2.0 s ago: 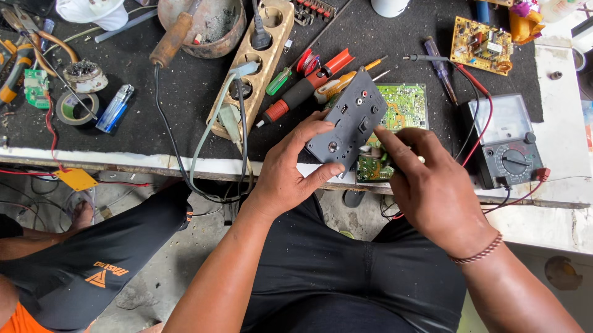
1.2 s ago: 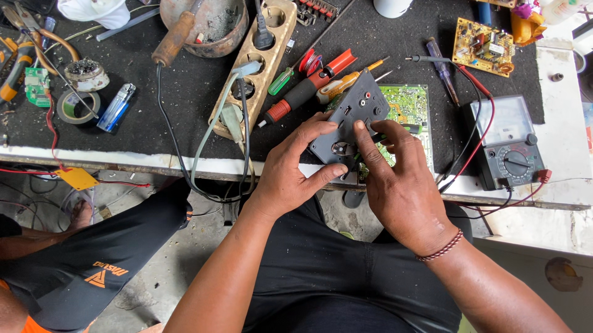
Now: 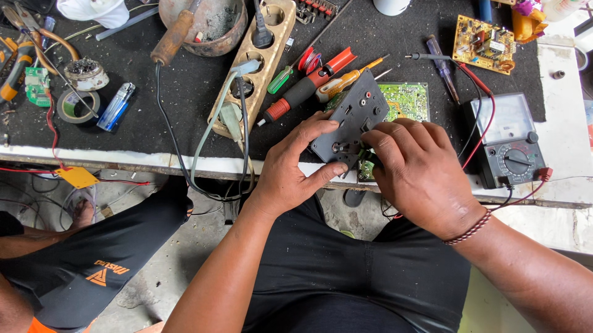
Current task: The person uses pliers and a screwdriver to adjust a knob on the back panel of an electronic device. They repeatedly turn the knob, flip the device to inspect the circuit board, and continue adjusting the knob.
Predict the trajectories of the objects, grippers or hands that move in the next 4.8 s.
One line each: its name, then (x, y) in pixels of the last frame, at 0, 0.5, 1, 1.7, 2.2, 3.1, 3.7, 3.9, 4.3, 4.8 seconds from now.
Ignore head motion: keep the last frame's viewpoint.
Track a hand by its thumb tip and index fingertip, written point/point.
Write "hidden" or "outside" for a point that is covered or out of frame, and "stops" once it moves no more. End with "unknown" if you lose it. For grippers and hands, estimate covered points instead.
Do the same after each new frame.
green and black pliers: (372, 155) (392, 162) (387, 161) (387, 154) (376, 153) (371, 151) stops
right hand: (377, 160)/(366, 137) (390, 169)/(381, 143) (400, 158)/(384, 147) (395, 169)/(398, 123) (384, 170)/(396, 112) (383, 153)/(388, 115) (381, 158)/(399, 119) (383, 162)/(402, 120) (381, 165)/(398, 131) (385, 166)/(398, 140)

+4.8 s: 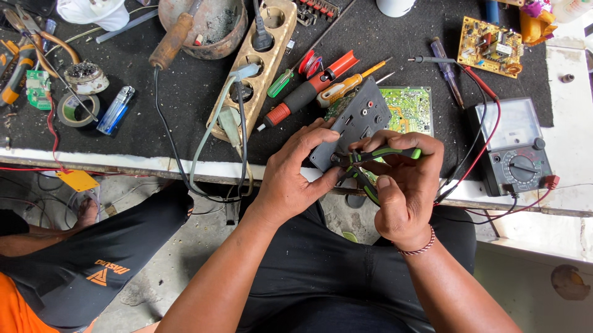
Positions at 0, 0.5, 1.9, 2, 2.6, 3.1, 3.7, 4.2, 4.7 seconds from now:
black amplifier control panel: (352, 124) (351, 124) (351, 124) (351, 123) (351, 125) (344, 136) (340, 147) stops
green and black pliers: (368, 165) (367, 164) (369, 156) (370, 156) (374, 160) (391, 179) (328, 205) stops
left hand: (339, 165)/(335, 136) (341, 167)/(336, 136) (340, 164)/(333, 134) (341, 163)/(333, 134) (340, 165)/(333, 135) (312, 160)/(317, 130) (298, 157)/(315, 134) (300, 161)/(317, 137) (306, 165)/(322, 144)
right hand: (383, 177)/(396, 150) (384, 175)/(395, 149) (377, 176)/(403, 122) (371, 179)/(416, 119) (377, 182)/(395, 132) (383, 193)/(365, 206) (333, 218)/(320, 209) (339, 199)/(310, 204) (342, 196)/(313, 207)

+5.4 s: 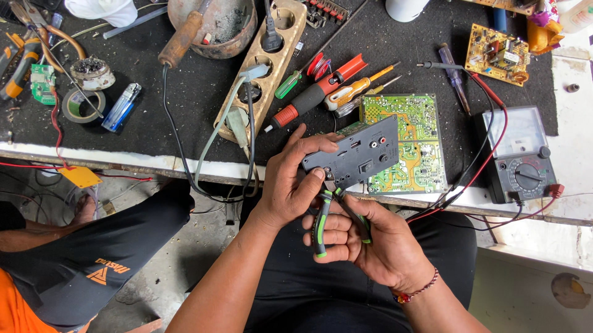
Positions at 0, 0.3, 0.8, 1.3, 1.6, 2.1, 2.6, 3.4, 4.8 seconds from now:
black amplifier control panel: (352, 154) (352, 153) (353, 154) (353, 152) (353, 152) (353, 150) (355, 143) (367, 124) (362, 124)
green and black pliers: (334, 211) (333, 210) (333, 210) (333, 211) (333, 211) (339, 216) (373, 215) (431, 188) (389, 141)
left hand: (321, 170)/(333, 150) (321, 169)/(333, 149) (320, 171)/(334, 140) (309, 161)/(336, 140) (309, 160)/(335, 139) (311, 160)/(332, 133) (306, 150)/(320, 129) (347, 170)/(349, 146) (344, 168)/(341, 145)
right hand: (346, 197)/(310, 215) (346, 195)/(309, 211) (349, 201)/(312, 202) (347, 197)/(307, 211) (344, 195)/(310, 202) (349, 203)/(321, 198) (350, 240)/(367, 190) (446, 204)/(423, 172) (415, 163)/(371, 139)

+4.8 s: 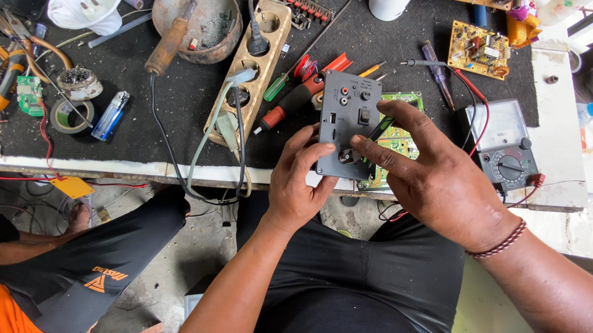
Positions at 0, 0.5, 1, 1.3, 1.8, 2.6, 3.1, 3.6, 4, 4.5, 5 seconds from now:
black amplifier control panel: (348, 125) (347, 122) (341, 121) (342, 120) (340, 118) (332, 117) stops
left hand: (334, 167)/(329, 146) (350, 175)/(331, 151) (355, 162)/(356, 137) (351, 157)/(352, 143) (349, 157)/(349, 140) (354, 166)/(332, 125) (361, 166)/(337, 135) stops
right hand: (400, 160)/(356, 139) (411, 166)/(361, 139) (407, 170)/(357, 134) (388, 173)/(369, 128) (396, 145)/(427, 74) (400, 139)/(429, 77) (403, 139)/(424, 82) (394, 133)/(428, 74) (382, 137)/(419, 72) (376, 141)/(410, 73) (378, 144)/(403, 90)

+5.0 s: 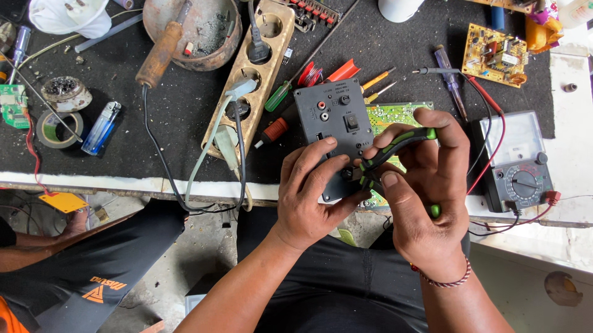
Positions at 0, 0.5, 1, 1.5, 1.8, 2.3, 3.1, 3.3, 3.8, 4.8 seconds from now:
left hand: (370, 190)/(344, 160) (366, 193)/(342, 159) (358, 197)/(342, 161) (362, 193)/(341, 160) (368, 190)/(334, 142) (378, 191)/(348, 146) (377, 192)/(346, 148) (377, 192)/(348, 149) (376, 188)/(350, 146) (374, 192)/(353, 149)
right hand: (389, 176)/(420, 121) (401, 180)/(419, 128) (402, 174)/(418, 136) (410, 169)/(444, 110) (415, 167)/(440, 118) (414, 165)/(443, 104) (386, 170)/(432, 87) (390, 174)/(411, 96) (406, 176)/(415, 104) (415, 182)/(420, 129)

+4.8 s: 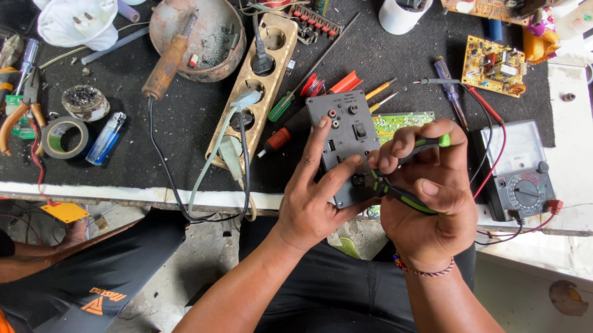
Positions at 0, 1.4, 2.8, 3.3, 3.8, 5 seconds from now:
black amplifier control panel: (347, 148) (346, 146) (343, 146) (342, 148) (336, 150) (337, 173)
green and black pliers: (397, 176) (389, 171) (383, 164) (467, 140) (429, 109) (465, 130)
left hand: (379, 202)/(358, 159) (376, 203)/(357, 157) (373, 205)/(350, 156) (371, 201)/(344, 157) (352, 204)/(323, 147) (336, 190)/(317, 152)
right hand: (423, 193)/(426, 140) (403, 180)/(424, 114) (399, 184)/(411, 129) (496, 103)/(501, 84) (398, 114)/(408, 91) (428, 130)/(444, 115)

